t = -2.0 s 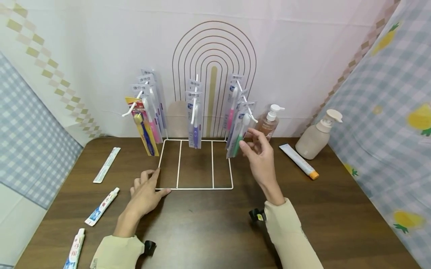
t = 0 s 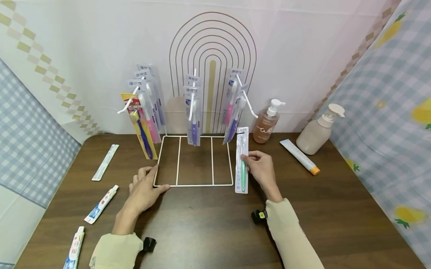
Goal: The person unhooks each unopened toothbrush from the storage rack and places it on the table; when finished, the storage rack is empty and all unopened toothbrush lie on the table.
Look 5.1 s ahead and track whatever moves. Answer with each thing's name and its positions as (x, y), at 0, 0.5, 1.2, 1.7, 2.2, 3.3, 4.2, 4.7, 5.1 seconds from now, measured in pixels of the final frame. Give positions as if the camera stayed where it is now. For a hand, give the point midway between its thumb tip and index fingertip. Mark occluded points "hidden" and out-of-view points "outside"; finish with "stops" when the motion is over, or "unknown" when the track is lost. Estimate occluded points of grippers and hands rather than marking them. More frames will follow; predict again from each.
purple toothbrush in white pack: (234, 120) (234, 120) (234, 120) (234, 120) (234, 120) (245, 116) (254, 153) (250, 163) (248, 166)
right hand: (244, 156) (241, 160) (240, 160) (239, 160) (241, 140) (243, 122) (257, 142) (252, 153) (249, 156)

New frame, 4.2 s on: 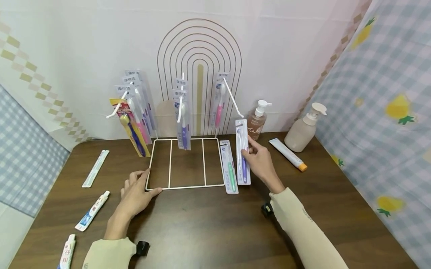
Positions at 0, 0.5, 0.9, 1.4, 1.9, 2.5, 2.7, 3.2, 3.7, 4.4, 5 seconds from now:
purple toothbrush in white pack: (243, 152) (240, 162) (238, 166) stops
pink toothbrush in white pack: (220, 102) (220, 102) (220, 102) (220, 102) (220, 102) (220, 102) (220, 102) (220, 102) (220, 103) (232, 106) (246, 148)
right hand: (246, 142) (242, 153) (239, 156) (240, 158) (239, 159) (240, 159) (239, 159) (233, 122) (219, 99) (236, 104) (247, 137)

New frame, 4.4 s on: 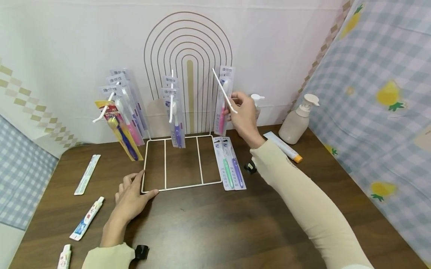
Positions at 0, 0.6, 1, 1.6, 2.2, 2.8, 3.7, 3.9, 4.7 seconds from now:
pink toothbrush in white pack: (224, 102) (241, 144) (244, 156) (244, 161) stops
right hand: (228, 99) (242, 132) (244, 146) (243, 151) (243, 150) (244, 153) (221, 141) (203, 135) (180, 128)

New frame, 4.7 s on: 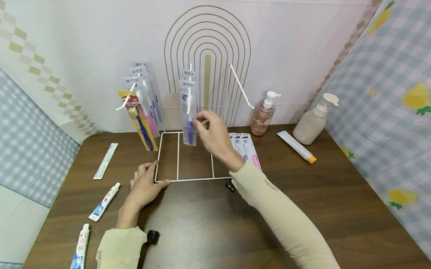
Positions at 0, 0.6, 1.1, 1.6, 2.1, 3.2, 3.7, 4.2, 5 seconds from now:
purple toothbrush in white pack: (189, 114) (214, 129) (258, 150) (265, 159) (265, 164) stops
right hand: (195, 122) (219, 132) (260, 143) (268, 152) (268, 158) (269, 162) (269, 162) (269, 156) (227, 122)

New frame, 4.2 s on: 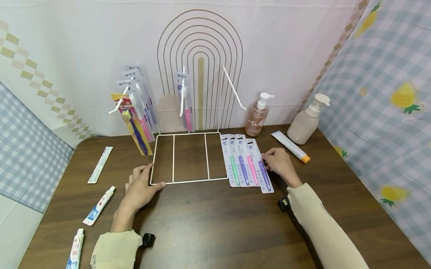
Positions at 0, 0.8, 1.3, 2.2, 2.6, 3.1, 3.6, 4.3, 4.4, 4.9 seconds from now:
pink toothbrush in white pack: (187, 104) (187, 104) (187, 104) (196, 110) (210, 134) (241, 150) (275, 165) stops
right hand: (263, 156) (222, 124) (195, 104) (200, 105) (215, 124) (244, 136) (272, 149) (270, 152) stops

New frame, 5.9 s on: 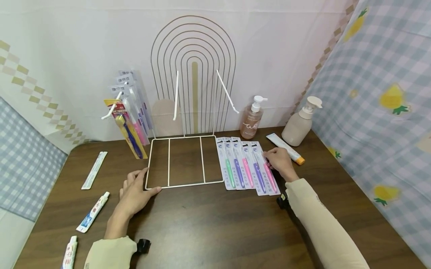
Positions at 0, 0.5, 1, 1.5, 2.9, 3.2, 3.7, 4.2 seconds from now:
pink toothbrush in white pack: (266, 168) (255, 173) stops
blue toothbrush in yellow pack: (127, 131) (127, 131) (127, 131) (127, 131) (131, 132) (139, 134) (161, 170) (155, 184)
left hand: (157, 176) (157, 175) (156, 175) (155, 175) (126, 130) (135, 132) (156, 161) (149, 174)
right hand: (266, 154) (248, 149) (218, 169) stops

